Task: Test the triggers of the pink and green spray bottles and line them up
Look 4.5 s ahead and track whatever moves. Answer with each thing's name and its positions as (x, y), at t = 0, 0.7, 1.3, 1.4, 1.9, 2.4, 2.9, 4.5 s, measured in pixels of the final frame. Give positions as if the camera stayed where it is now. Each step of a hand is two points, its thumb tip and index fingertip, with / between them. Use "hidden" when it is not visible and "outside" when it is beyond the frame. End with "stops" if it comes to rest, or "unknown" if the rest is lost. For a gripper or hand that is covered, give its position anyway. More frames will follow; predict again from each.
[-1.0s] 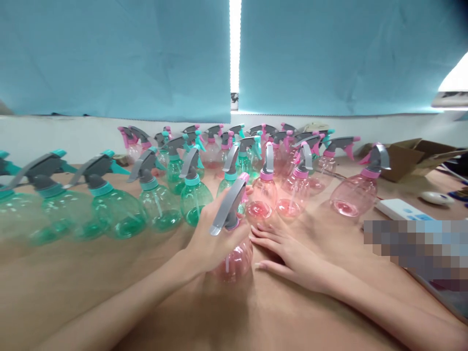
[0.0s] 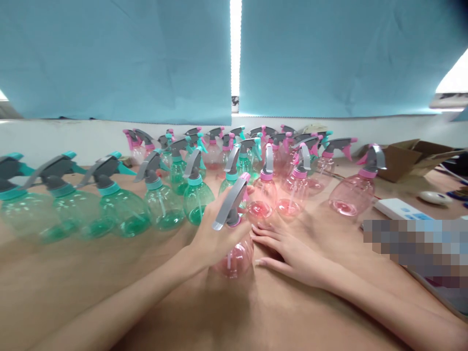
pink spray bottle: (233, 242) (234, 242) (234, 243) (234, 244) (236, 238) (284, 238) (334, 218) hidden
left hand: (242, 222)/(251, 183) (244, 222)/(252, 182) (242, 221)/(248, 213) (243, 222)/(251, 208) (241, 213)/(247, 180) (300, 212)/(297, 188) (373, 205)/(343, 170) (307, 241)/(314, 226)
right hand: (259, 265)/(248, 237) (258, 265)/(248, 238) (258, 265)/(249, 237) (258, 265)/(249, 237) (259, 273)/(252, 225) (303, 274)/(291, 220) (333, 235)/(333, 222) unknown

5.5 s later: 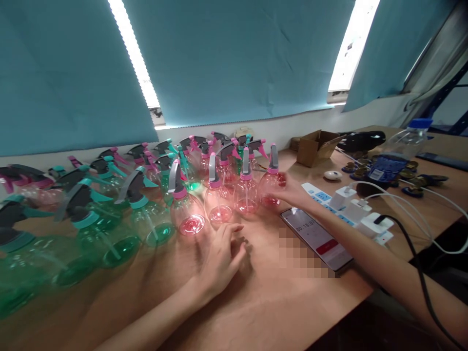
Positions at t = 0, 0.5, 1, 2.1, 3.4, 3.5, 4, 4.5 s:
pink spray bottle: (273, 182) (283, 213) (173, 295) (108, 321) (123, 307) (122, 307) (120, 311) (117, 316)
left hand: (243, 243)/(244, 231) (243, 244)/(241, 230) (189, 264)/(177, 227) (130, 273)/(131, 267) (139, 267)/(143, 256) (139, 265)/(143, 257) (138, 269)/(145, 257) (136, 268)/(138, 265)
right hand: (267, 193)/(272, 174) (268, 224)/(279, 194) (156, 340)/(169, 276) (192, 266)/(189, 262) (190, 283)/(186, 260) stops

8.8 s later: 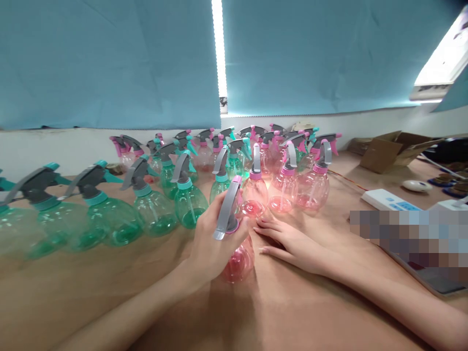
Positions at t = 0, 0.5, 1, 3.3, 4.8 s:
pink spray bottle: (235, 246) (234, 249) (233, 249) (233, 251) (289, 227)
left hand: (245, 218)/(241, 191) (239, 223)/(239, 212) (242, 222)/(242, 202) (238, 225)/(237, 217) (348, 206)/(327, 181)
right hand: (261, 252)/(252, 230) (262, 253)/(253, 230) (261, 253)/(252, 230) (262, 253)/(252, 231) (311, 257)/(308, 209)

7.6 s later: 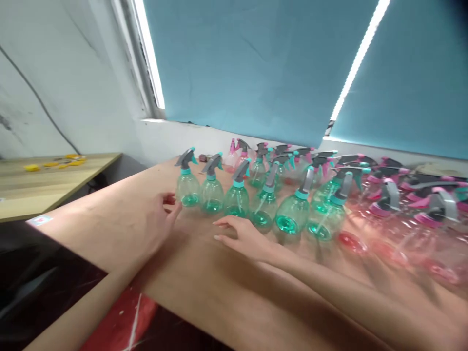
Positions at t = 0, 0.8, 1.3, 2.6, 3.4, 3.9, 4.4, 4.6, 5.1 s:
green spray bottle: (188, 184) (187, 188) (203, 235) (392, 265) (394, 260) (388, 260) (380, 258) stops
left hand: (181, 201)/(175, 196) (196, 186)/(184, 177) (217, 235)/(198, 215) (381, 238)/(395, 223) (384, 242)/(389, 236) (379, 239)/(380, 235) (387, 239)/(391, 224) (385, 238)/(392, 221) (382, 239)/(391, 226)
right hand: (218, 238)/(212, 226) (191, 225)/(194, 204) (210, 278)/(212, 222) (380, 303)/(359, 251) (378, 304)/(354, 260) (379, 303)/(355, 260) (378, 296)/(354, 259) stops

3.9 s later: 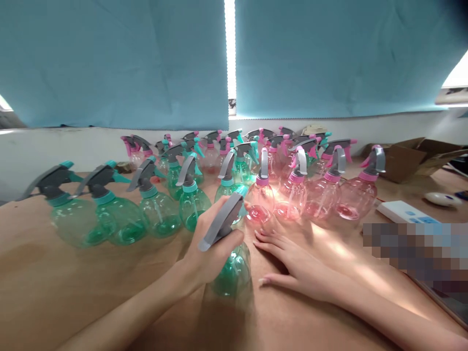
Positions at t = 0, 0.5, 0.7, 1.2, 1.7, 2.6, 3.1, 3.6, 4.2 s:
left hand: (238, 230)/(234, 226) (244, 227)/(249, 208) (243, 227)/(251, 204) (242, 228)/(249, 210) (243, 226)/(247, 213) (243, 227)/(250, 205) (241, 230)/(246, 226) unknown
right hand: (262, 287)/(255, 244) (263, 279)/(254, 243) stops

